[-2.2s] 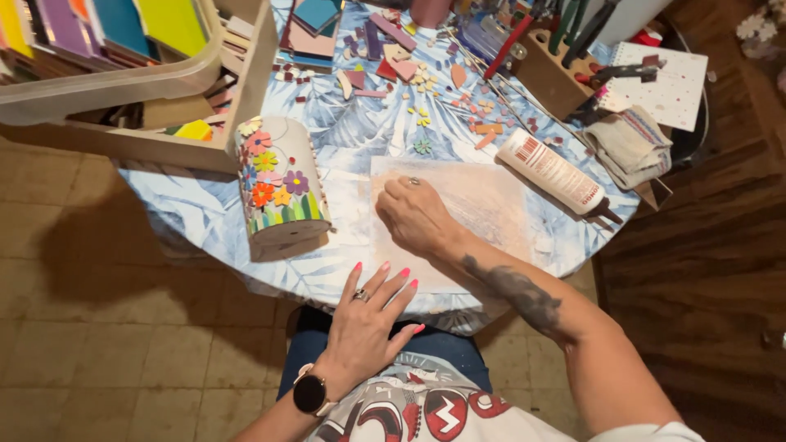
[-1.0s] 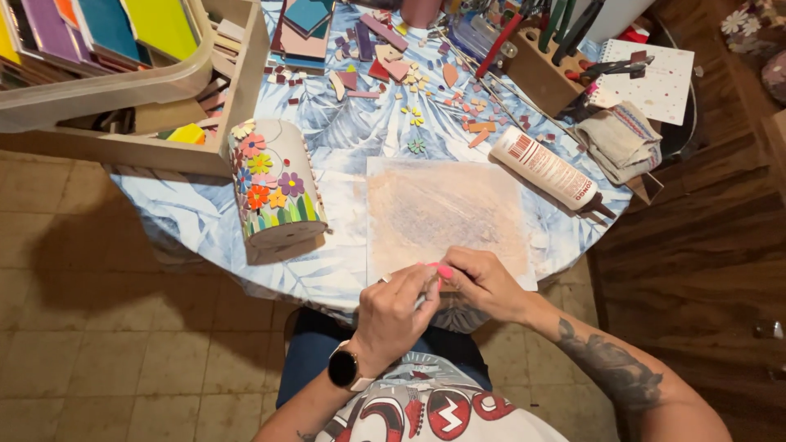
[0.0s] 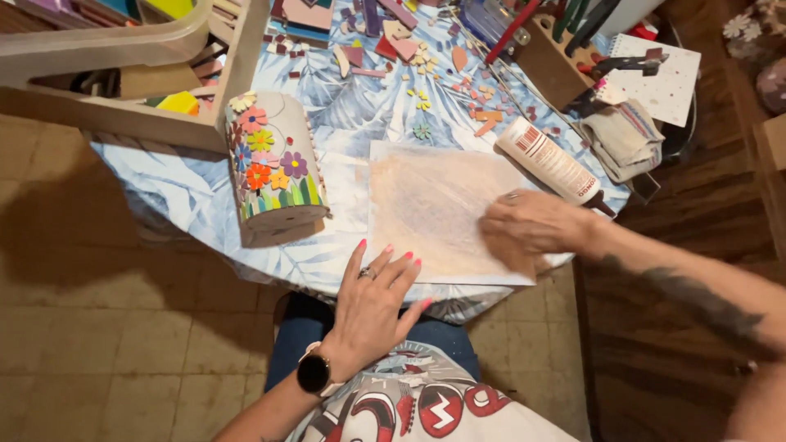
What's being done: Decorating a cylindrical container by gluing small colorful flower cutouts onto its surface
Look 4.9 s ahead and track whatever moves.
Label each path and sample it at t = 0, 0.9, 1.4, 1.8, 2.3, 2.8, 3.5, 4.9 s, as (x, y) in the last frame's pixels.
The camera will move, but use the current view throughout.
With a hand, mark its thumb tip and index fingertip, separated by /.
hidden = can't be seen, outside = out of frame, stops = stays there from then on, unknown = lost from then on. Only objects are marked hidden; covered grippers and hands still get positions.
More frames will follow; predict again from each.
small yellow petal tile: hidden hidden hidden (451, 251) (436, 259) hidden hidden (465, 215)
left hand: (427, 303)/(421, 267) (432, 293)/(425, 261) (427, 313)/(416, 269) (428, 274)/(434, 240) (429, 272)/(439, 248) (418, 297)/(417, 261) (446, 271)/(444, 228) (462, 227)/(466, 209)
right hand: (504, 234)/(505, 238) (463, 263)/(475, 265) (423, 249)/(430, 247) (458, 250)/(459, 260) (442, 256)/(444, 273) (438, 244)/(441, 248) (487, 232)/(481, 236) (484, 211)/(470, 244)

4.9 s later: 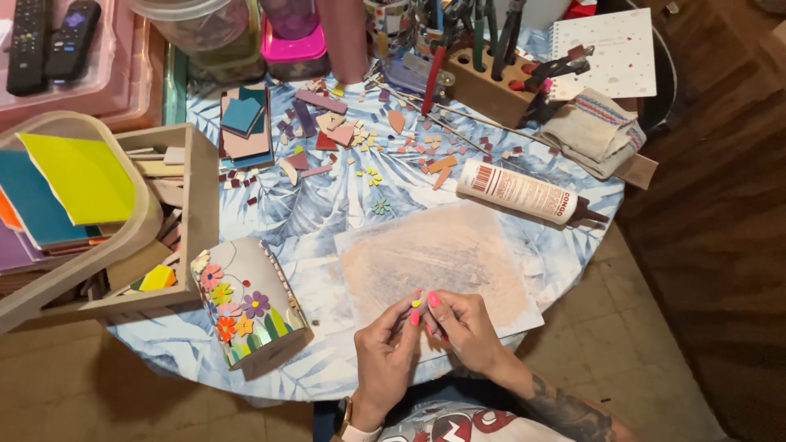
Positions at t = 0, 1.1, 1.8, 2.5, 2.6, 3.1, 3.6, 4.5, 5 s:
white glue bottle with brown nozzle: (524, 194) (508, 186) (619, 227) (592, 252) (593, 259) (600, 285) (504, 203) (493, 206) (493, 206)
small yellow petal tile: (416, 303) hidden (395, 340) (403, 339) (404, 340) (406, 342) hidden hidden (228, 306)
left hand: (417, 316)/(419, 294) (398, 346)/(388, 340) (395, 347)/(387, 340) (403, 349)/(398, 338) (404, 349)/(400, 337) (408, 353)/(403, 346) (364, 382)/(373, 380) (302, 367)/(312, 376) unknown
right hand: (430, 297)/(431, 331) (488, 230)/(498, 190) (560, 301)/(583, 209) (530, 314)/(566, 237) (527, 324)/(543, 247) (566, 317)/(539, 253) (496, 231)/(518, 201) (234, 372)/(233, 369) (232, 306)/(223, 302)

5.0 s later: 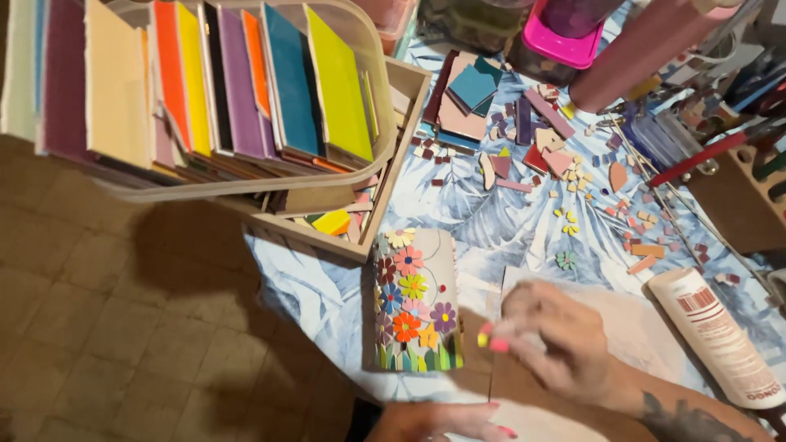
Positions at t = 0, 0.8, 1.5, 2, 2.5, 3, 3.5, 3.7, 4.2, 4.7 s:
small yellow petal tile: (483, 339) (444, 292) (438, 289) stops
right hand: (495, 345)/(484, 333) (454, 289)/(451, 279) (448, 288)/(445, 276) (445, 280)/(445, 272) (448, 280)/(441, 273) (471, 278)/(449, 277) (469, 274)/(447, 274) (468, 275)/(447, 275) (476, 286)/(455, 280) (469, 295)/(447, 285)

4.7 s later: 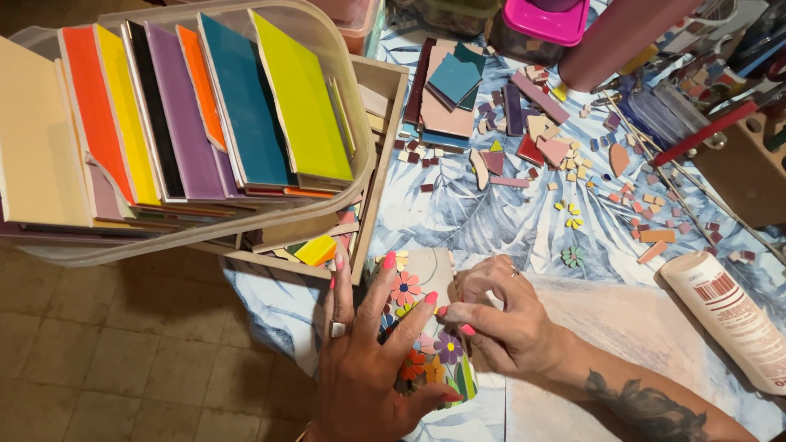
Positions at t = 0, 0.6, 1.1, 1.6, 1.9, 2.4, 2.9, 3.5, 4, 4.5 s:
small yellow petal tile: (559, 205) (559, 205) hidden hidden hidden hidden outside hidden hidden (580, 434)
left hand: (454, 400)/(432, 307) (459, 398)/(432, 305) (452, 407)/(421, 299) outside/(436, 386) outside outside outside outside outside outside
right hand: (470, 324)/(444, 311) (466, 323)/(446, 311) (557, 215)/(547, 208) (559, 205)/(562, 199) (581, 239)/(584, 233) outside outside (587, 438)/(599, 439) outside/(695, 441) outside

